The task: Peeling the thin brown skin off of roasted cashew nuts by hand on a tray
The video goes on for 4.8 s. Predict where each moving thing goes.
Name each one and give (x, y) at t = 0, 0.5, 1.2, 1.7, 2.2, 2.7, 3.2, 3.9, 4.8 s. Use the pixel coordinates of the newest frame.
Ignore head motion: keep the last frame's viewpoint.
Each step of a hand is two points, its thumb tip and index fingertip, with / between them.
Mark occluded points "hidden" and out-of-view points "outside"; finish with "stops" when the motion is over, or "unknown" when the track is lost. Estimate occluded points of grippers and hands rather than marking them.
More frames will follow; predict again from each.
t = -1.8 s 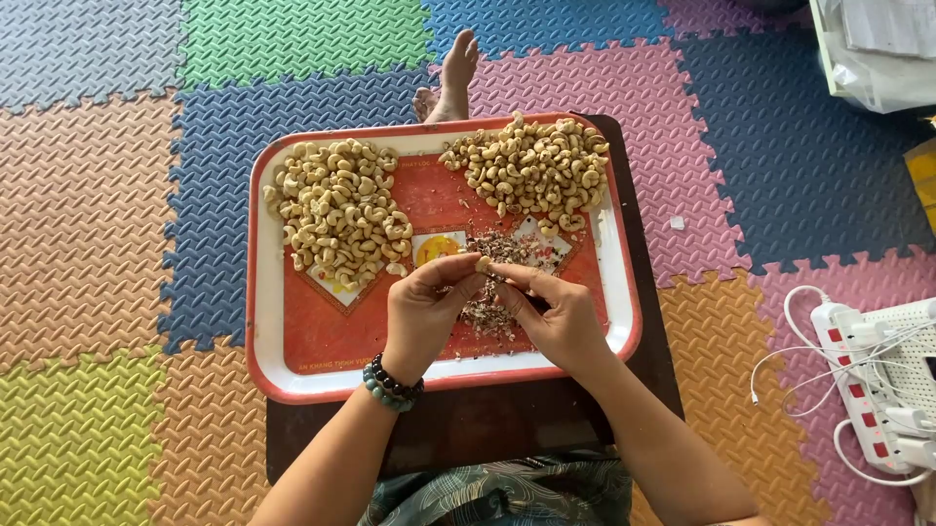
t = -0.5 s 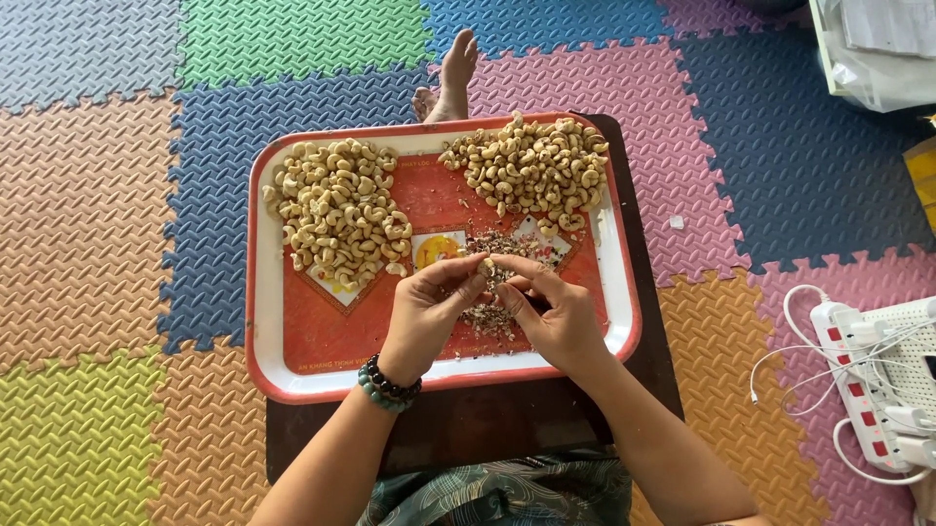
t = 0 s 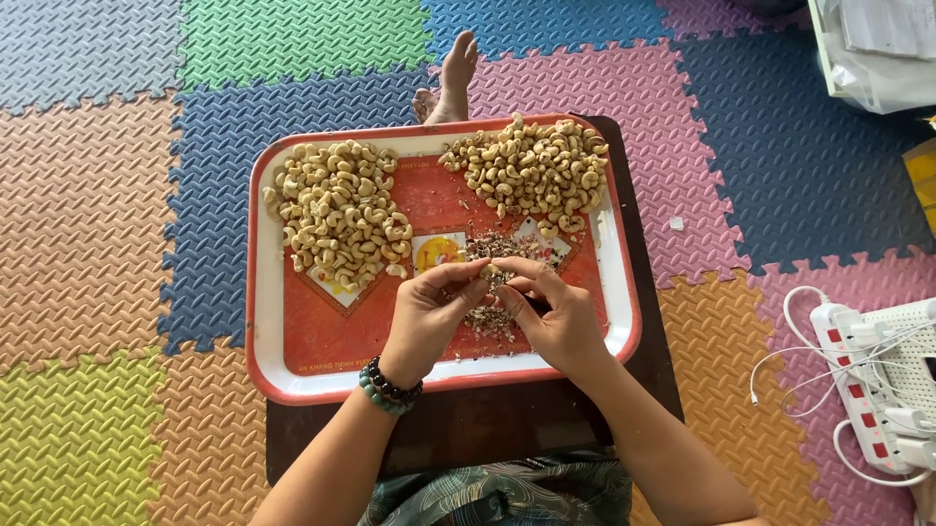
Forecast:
small dark-handled peeling knife: (535, 302) (537, 302) (539, 303) (537, 305) (540, 297) (536, 306) (541, 300) (548, 280) (549, 283)
cashew nut: (547, 229) (547, 229) (547, 229) (547, 229) (547, 229) (547, 229) (547, 229) (547, 229) (504, 266)
left hand: (484, 286)/(485, 263) (487, 284)/(486, 261) (477, 277)/(481, 271) (480, 279)/(483, 280) (484, 284)/(485, 281) (476, 273)/(477, 267) (479, 277)/(482, 272) (478, 279)/(480, 277) (494, 279)/(504, 258)
right hand: (497, 287)/(492, 262) (502, 283)/(490, 256) (500, 291)/(491, 267) (503, 288)/(490, 266) (507, 288)/(496, 271) (497, 295)/(486, 271) (506, 292)/(497, 266) (515, 279)/(513, 236) (508, 275)/(526, 217)

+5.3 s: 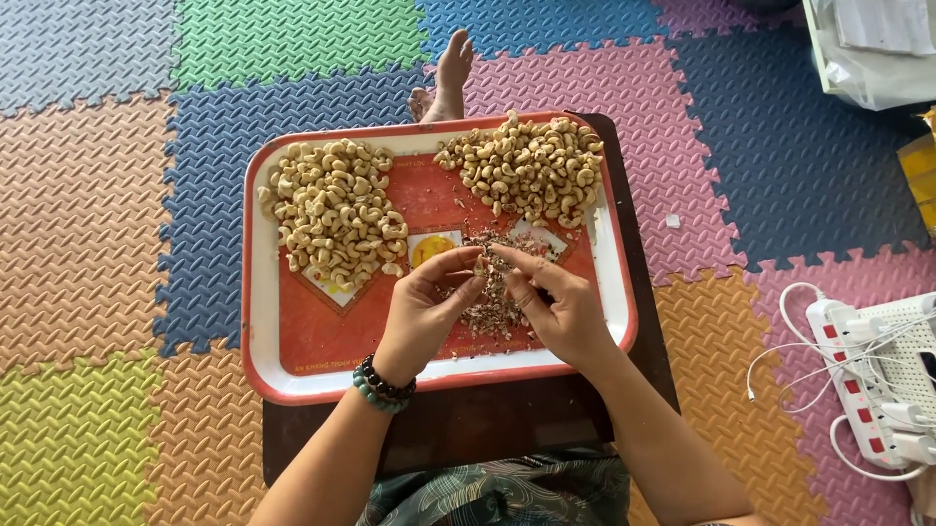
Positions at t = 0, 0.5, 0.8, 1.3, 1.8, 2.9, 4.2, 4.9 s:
small dark-handled peeling knife: (540, 294) (534, 300) (535, 299) (528, 302) (531, 300) (606, 264) (527, 303) (531, 300)
left hand: (478, 281)/(474, 249) (484, 294)/(481, 263) (485, 288)/(481, 261) (483, 290)/(480, 263) (486, 289)/(475, 260) (408, 235)/(396, 200) (482, 285)/(472, 250) (485, 290)/(479, 253)
right hand: (510, 280)/(495, 247) (498, 290)/(487, 262) (497, 286)/(481, 261) (494, 291)/(485, 259) (498, 283)/(482, 259) (565, 234)/(563, 187) (490, 285)/(478, 264) (492, 281)/(484, 266)

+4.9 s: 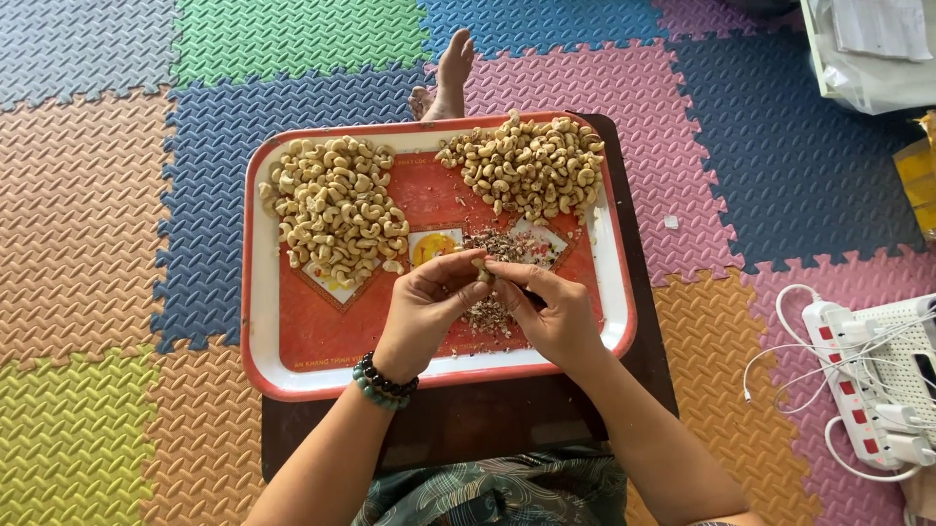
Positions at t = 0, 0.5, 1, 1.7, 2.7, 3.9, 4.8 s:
left hand: (486, 288)/(480, 252) (478, 282)/(477, 248) (473, 276)/(475, 244) (470, 273)/(479, 248) (481, 286)/(482, 258) (478, 278)/(475, 256) (462, 269)/(466, 254)

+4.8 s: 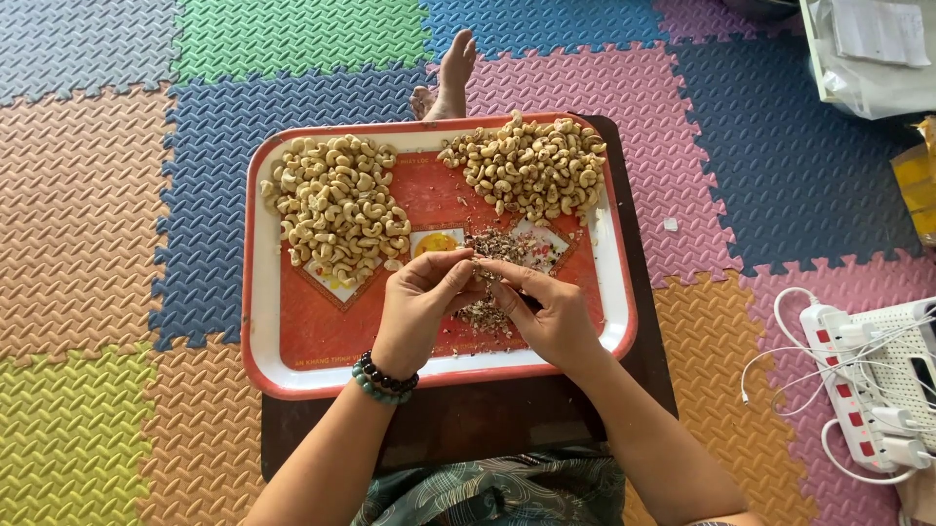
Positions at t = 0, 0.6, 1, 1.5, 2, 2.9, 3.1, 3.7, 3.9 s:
left hand: (464, 268)/(468, 253) (477, 278)/(475, 246) (478, 282)/(478, 249) (473, 277)/(478, 252) (477, 281)/(485, 262) (474, 282)/(477, 259) (476, 285)/(480, 263) (475, 284)/(472, 258) (469, 284)/(460, 240)

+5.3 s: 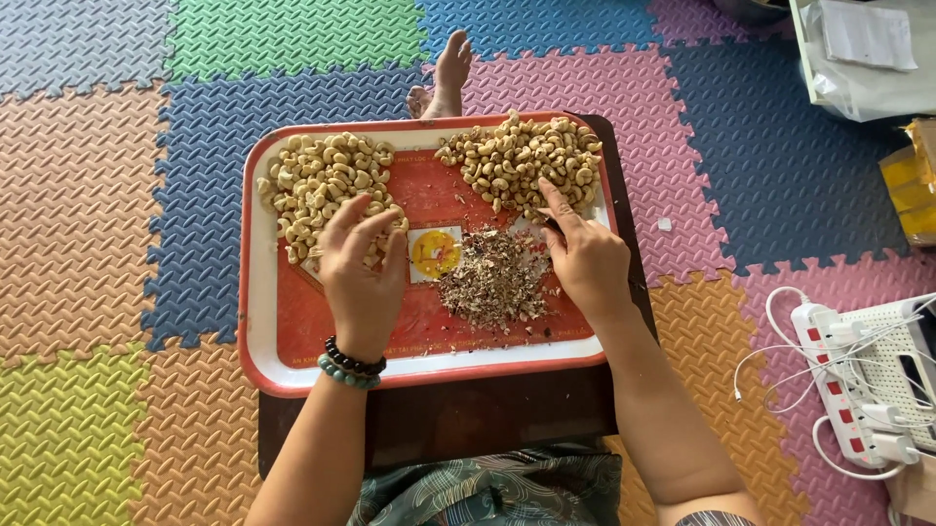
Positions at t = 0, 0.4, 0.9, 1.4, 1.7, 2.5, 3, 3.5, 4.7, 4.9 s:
small dark-handled peeling knife: (557, 232) (553, 241) (536, 262) (533, 274) (541, 278) (531, 296) stops
cashew nut: hidden hidden (514, 254) (495, 266) (486, 266) (477, 262) (476, 263) (479, 269) (475, 259) (477, 269)
left hand: (398, 231)/(395, 211) (475, 270)/(476, 241) (478, 279)/(485, 254) (482, 281)/(486, 252) (474, 271)/(484, 251) (470, 271)/(473, 249) (470, 275)/(472, 253) (478, 276)/(480, 255) (464, 268)/(467, 254) (472, 275)/(473, 263)
right hand: (547, 231)/(546, 181) (537, 243)/(535, 199) (515, 264)/(512, 218) (498, 280)/(503, 221) (506, 273)/(524, 210) (493, 279)/(477, 259) (492, 279)/(476, 264) (493, 274)/(481, 259) (496, 278)/(486, 250) (491, 279)/(477, 255)

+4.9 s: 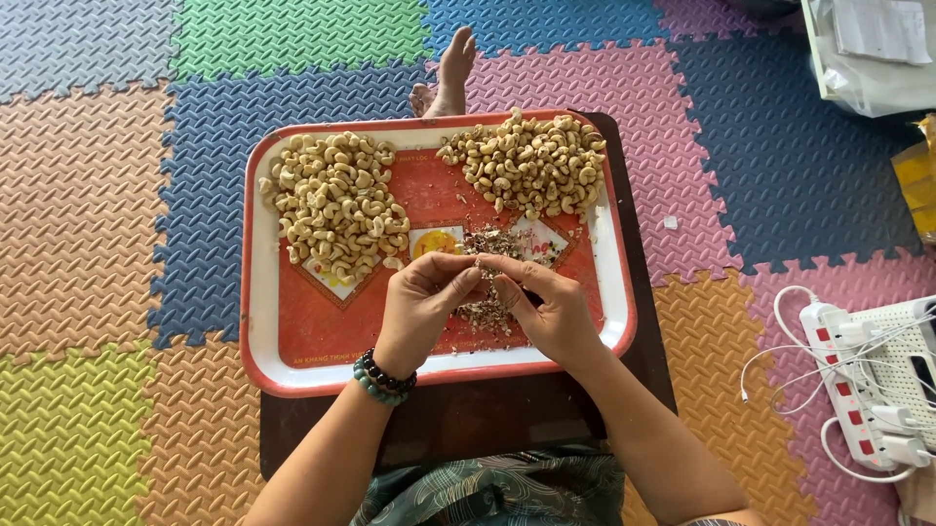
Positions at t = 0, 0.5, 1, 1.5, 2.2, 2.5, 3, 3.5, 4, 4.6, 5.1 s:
small dark-handled peeling knife: (532, 297) (530, 301) (532, 301) (530, 306) (538, 298) (530, 303) (536, 296) (533, 296) (536, 295) (605, 228) (564, 244)
left hand: (473, 274)/(474, 261) (473, 276)/(476, 262) (482, 284)/(474, 258) (482, 288)/(476, 271) (482, 289)/(478, 262) (483, 289)/(477, 262) (487, 283)/(484, 263) (487, 283)/(482, 265) (489, 286)/(481, 265) (407, 232)/(387, 198) (465, 261)/(486, 226)
right hand: (492, 278)/(478, 254) (492, 281)/(477, 264) (492, 287)/(483, 263) (488, 292)/(480, 276) (499, 280)/(490, 261) (493, 288)/(483, 265) (497, 278)/(489, 262) (501, 274)/(487, 258) (497, 275)/(484, 257) (583, 218)/(597, 172) (526, 251)/(537, 197)

